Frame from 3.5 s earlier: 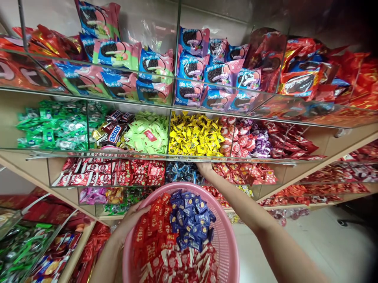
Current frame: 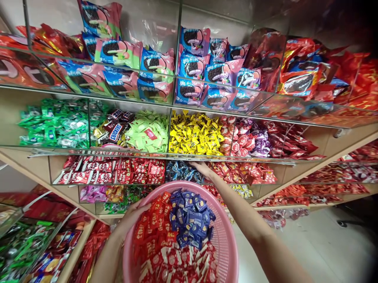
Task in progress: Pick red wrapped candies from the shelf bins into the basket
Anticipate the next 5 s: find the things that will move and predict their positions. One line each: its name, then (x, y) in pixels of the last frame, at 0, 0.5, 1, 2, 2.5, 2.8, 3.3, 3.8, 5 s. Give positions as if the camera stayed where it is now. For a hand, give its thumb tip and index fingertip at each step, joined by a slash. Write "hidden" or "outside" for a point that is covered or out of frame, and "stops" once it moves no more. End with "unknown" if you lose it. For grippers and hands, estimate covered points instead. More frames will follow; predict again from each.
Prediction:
blue wrapped candy: hidden hidden hidden hidden (196, 208) (200, 206) (204, 209) (220, 206) (184, 205)
left hand: (152, 204)/(153, 198) (152, 204)/(152, 198) (152, 203)/(153, 199) (152, 195)/(151, 185) (178, 197)/(177, 203) (177, 195)/(178, 197) (178, 196)/(179, 197) (143, 192)/(141, 189) (178, 206)/(176, 216)
right hand: (190, 162)/(190, 160) (189, 170)/(190, 170) (192, 157)/(191, 155) (187, 216)/(182, 201) (185, 208)/(184, 200) (188, 205)/(187, 207) (192, 206)/(194, 208) (208, 203)/(210, 208) (187, 211)/(187, 202)

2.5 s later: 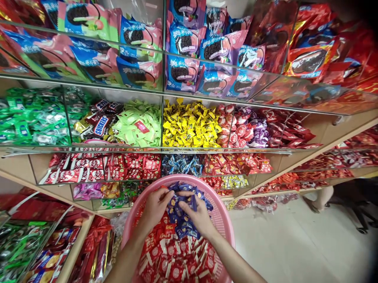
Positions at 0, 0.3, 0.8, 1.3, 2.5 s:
blue wrapped candy: (193, 202) (197, 200) (202, 203) (217, 199) (181, 200)
left hand: (174, 192)/(174, 198) (173, 190)/(174, 192) (174, 192)/(175, 192) (137, 188)/(135, 186) (174, 201)/(172, 211)
right hand: (181, 203)/(180, 195) (184, 200)/(184, 201) (188, 200)/(190, 202) (205, 197)/(207, 200) (184, 206)/(183, 196)

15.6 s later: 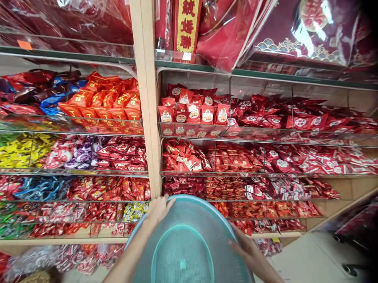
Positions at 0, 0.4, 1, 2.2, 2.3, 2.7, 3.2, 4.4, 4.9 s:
teal plastic basket: (185, 253) (190, 247) (186, 244) (191, 247) (191, 249) (187, 249) (186, 254) (188, 239) (188, 240)
red wrapped candy: hidden hidden hidden (190, 163) (190, 164) (183, 227) (181, 231) (183, 226) (183, 226)

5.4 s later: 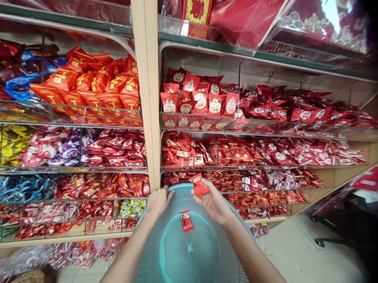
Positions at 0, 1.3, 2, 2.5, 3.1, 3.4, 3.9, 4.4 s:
red wrapped candy: (199, 186) (190, 205) (195, 218) stops
red wrapped candy: hidden hidden hidden hidden hidden hidden (189, 153) (186, 203)
right hand: (202, 179)/(199, 181) (192, 197)/(189, 199) (193, 210)/(195, 215) (196, 211)/(195, 215) (188, 174)/(189, 179) (179, 158)/(179, 154) (199, 151)/(197, 156) (189, 193)/(187, 196)

